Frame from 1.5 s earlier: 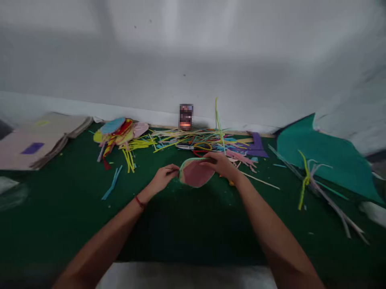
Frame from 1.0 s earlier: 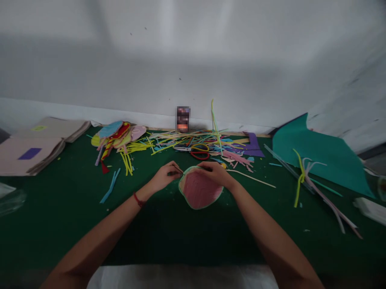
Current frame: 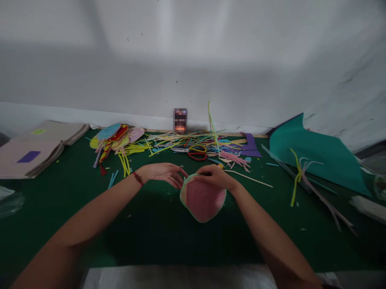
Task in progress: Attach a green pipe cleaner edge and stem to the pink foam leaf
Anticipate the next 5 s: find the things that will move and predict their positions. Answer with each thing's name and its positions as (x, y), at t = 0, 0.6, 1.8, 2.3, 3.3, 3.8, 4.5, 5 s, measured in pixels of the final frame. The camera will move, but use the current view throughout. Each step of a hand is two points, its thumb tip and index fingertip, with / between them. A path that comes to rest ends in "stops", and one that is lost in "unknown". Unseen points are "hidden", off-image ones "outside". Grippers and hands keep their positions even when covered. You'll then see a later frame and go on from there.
pink and blue leaf with green pipe cleaner edge and stem: (203, 197) (202, 199) (201, 197) (200, 194) (205, 209) (205, 189) (194, 194) (203, 177)
left hand: (184, 169)/(187, 177) (181, 189)/(187, 186) (179, 174)/(184, 179) (182, 182)/(182, 179) (187, 181)/(185, 177) (183, 175)/(181, 172) (177, 175)/(175, 172) (178, 171)/(178, 168)
right hand: (196, 178)/(194, 179) (192, 181)/(190, 182) (194, 177)/(192, 179) (196, 175)/(195, 175) (190, 180)/(188, 184) (197, 174)/(181, 184) (206, 194)/(202, 184) (206, 186)/(206, 186)

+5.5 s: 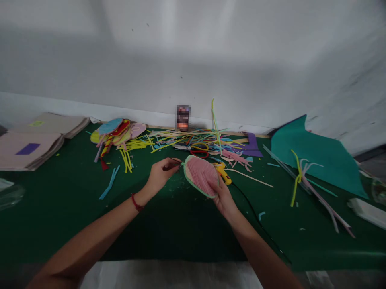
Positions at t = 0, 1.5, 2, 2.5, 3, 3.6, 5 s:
pink and blue leaf with green pipe cleaner edge and stem: (202, 176) (203, 172) (201, 176) (196, 184) (199, 193) (189, 207) (204, 212)
left hand: (181, 167)/(181, 164) (177, 163)/(176, 163) (179, 172)/(179, 167) (177, 174)/(177, 171) (184, 175)/(184, 171) (187, 181)/(187, 177) (184, 191)/(187, 185)
right hand: (209, 181)/(210, 170) (213, 180)/(213, 190) (214, 179)/(214, 186) (210, 180)/(212, 167) (193, 172)/(197, 179) (190, 187)/(188, 186) (190, 193)/(188, 193)

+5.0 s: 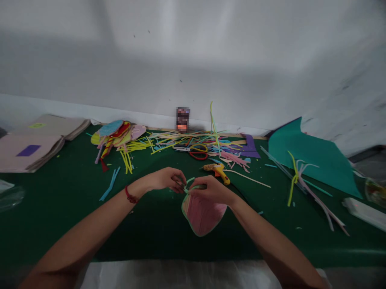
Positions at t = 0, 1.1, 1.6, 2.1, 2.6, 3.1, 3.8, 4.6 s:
pink and blue leaf with green pipe cleaner edge and stem: (203, 211) (200, 200) (206, 211) (199, 204) (203, 207) (205, 203) (204, 214) (203, 210)
left hand: (184, 191)/(187, 185) (182, 177)/(182, 177) (185, 185)/(183, 184) (183, 181)/(180, 185) (178, 165)/(174, 174) (182, 196)/(178, 201) (182, 193)/(180, 201) (180, 191)/(176, 200)
right hand: (190, 193)/(188, 193) (196, 178)/(195, 180) (192, 198)/(190, 200) (196, 185)/(194, 186) (191, 192)/(191, 195) (194, 188)/(195, 190) (192, 193)/(192, 196) (194, 191)/(193, 193)

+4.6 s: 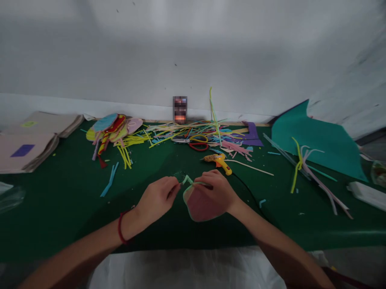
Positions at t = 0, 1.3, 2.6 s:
pink and blue leaf with green pipe cleaner edge and stem: (204, 202) (204, 215) (207, 209)
right hand: (194, 183)/(194, 185) (191, 200)/(191, 205) (194, 195)/(193, 197)

